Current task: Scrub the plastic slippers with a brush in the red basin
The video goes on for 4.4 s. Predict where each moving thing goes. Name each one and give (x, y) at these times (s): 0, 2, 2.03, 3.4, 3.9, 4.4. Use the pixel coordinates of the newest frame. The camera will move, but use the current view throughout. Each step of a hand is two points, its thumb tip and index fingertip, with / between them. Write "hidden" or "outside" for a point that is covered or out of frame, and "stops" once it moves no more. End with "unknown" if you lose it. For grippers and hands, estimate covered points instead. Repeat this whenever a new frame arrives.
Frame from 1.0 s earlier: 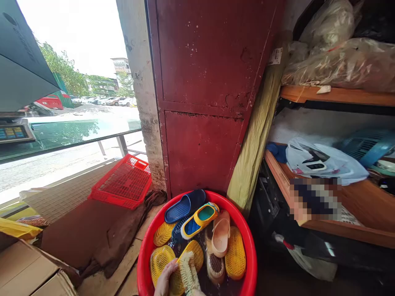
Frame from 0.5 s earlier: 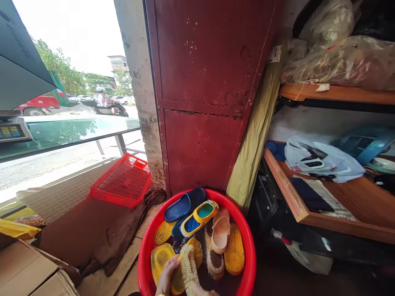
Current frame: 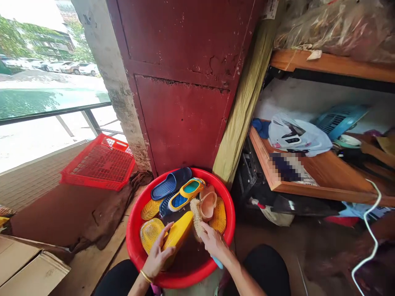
scrub brush with blue handle: (201, 224) (206, 223) (207, 221) (202, 227) (207, 220) (188, 227)
yellow clog with green cartoon: (178, 233) (188, 228) (188, 226) (181, 230) (184, 230) (172, 227)
left hand: (175, 246)/(174, 226) (190, 219)/(188, 220) (190, 219)/(188, 220) (178, 238)/(176, 243) (179, 235)/(177, 235) (176, 226)/(170, 225)
right hand: (204, 232)/(200, 222) (208, 235)/(205, 223) (209, 234)/(206, 222) (210, 247)/(205, 234) (195, 232)/(205, 211) (191, 252)/(188, 234)

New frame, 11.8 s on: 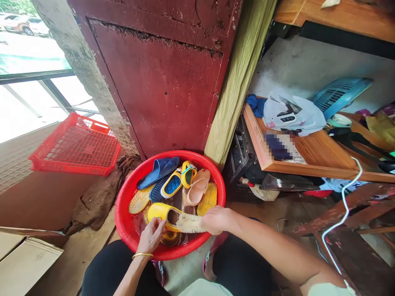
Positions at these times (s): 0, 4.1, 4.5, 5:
scrub brush with blue handle: (190, 223) (201, 212) (212, 212) (215, 211)
yellow clog with green cartoon: (165, 215) (174, 186) (183, 179) (192, 185)
left hand: (168, 220)/(161, 230) (172, 197)/(165, 189) (180, 186)/(176, 181) unknown
right hand: (210, 231)/(207, 233) (208, 226)/(202, 211) (212, 220)/(210, 207) (214, 217)/(213, 207)

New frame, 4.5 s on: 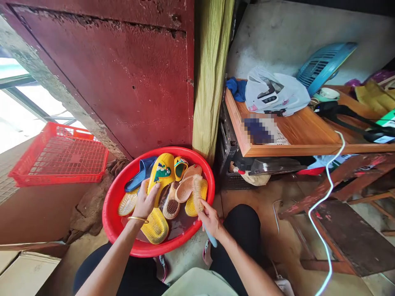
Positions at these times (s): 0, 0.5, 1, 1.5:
scrub brush with blue handle: (200, 204) (203, 203) (179, 204) (184, 207)
yellow clog with green cartoon: (160, 177) (175, 181) (185, 183) (185, 183)
yellow slide with blue insole: (155, 225) (155, 225) (136, 213) (102, 228)
right hand: (199, 212)/(198, 200) (200, 209)/(201, 199) (190, 223)/(184, 210) (190, 220)/(185, 206)

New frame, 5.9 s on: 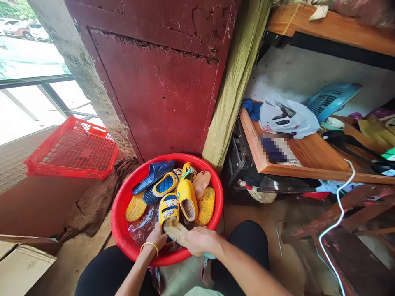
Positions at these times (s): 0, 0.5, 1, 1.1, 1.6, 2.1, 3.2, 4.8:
scrub brush with blue handle: (179, 234) (200, 219) (194, 215) (191, 214) (201, 190) (224, 189) (217, 191) (184, 239)
yellow clog with green cartoon: (188, 200) (188, 200) (188, 200) (188, 200) (188, 200) (188, 200) (196, 179) (189, 195)
yellow slide with blue insole: (169, 214) (170, 219) (171, 223) (170, 223) (162, 205) (171, 182) (167, 189) (167, 189)
second yellow clog with green cartoon: (206, 206) (206, 206) (206, 206) (206, 206) (206, 206) (206, 206) (206, 206) (168, 237)
left hand: (168, 235)/(166, 222) (165, 219)/(167, 206) (160, 223)/(160, 221) (160, 219)/(160, 219) (154, 205)/(154, 199) (171, 193)/(169, 183) (189, 185)/(186, 175) (163, 221)/(164, 218)
right hand: (188, 247)/(183, 245) (208, 231)/(202, 225) (198, 230)/(192, 220) (196, 228)/(190, 217) (205, 208)/(201, 195) (222, 197)/(221, 189) (218, 201)/(216, 190) (187, 254)/(184, 248)

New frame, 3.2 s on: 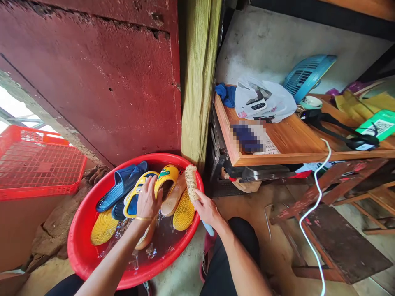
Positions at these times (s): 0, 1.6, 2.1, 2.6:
scrub brush with blue handle: (194, 191) (153, 255) (164, 246) hidden
yellow clog with green cartoon: (165, 183) (159, 202) stops
second yellow clog with green cartoon: (184, 211) (135, 256) (144, 254) (141, 249)
left hand: (160, 190)/(156, 178) (129, 238)/(134, 231) (139, 241)/(144, 235) (141, 240)/(139, 228)
right hand: (194, 202)/(193, 190) (156, 273)/(155, 265) (170, 266)/(164, 257) unknown

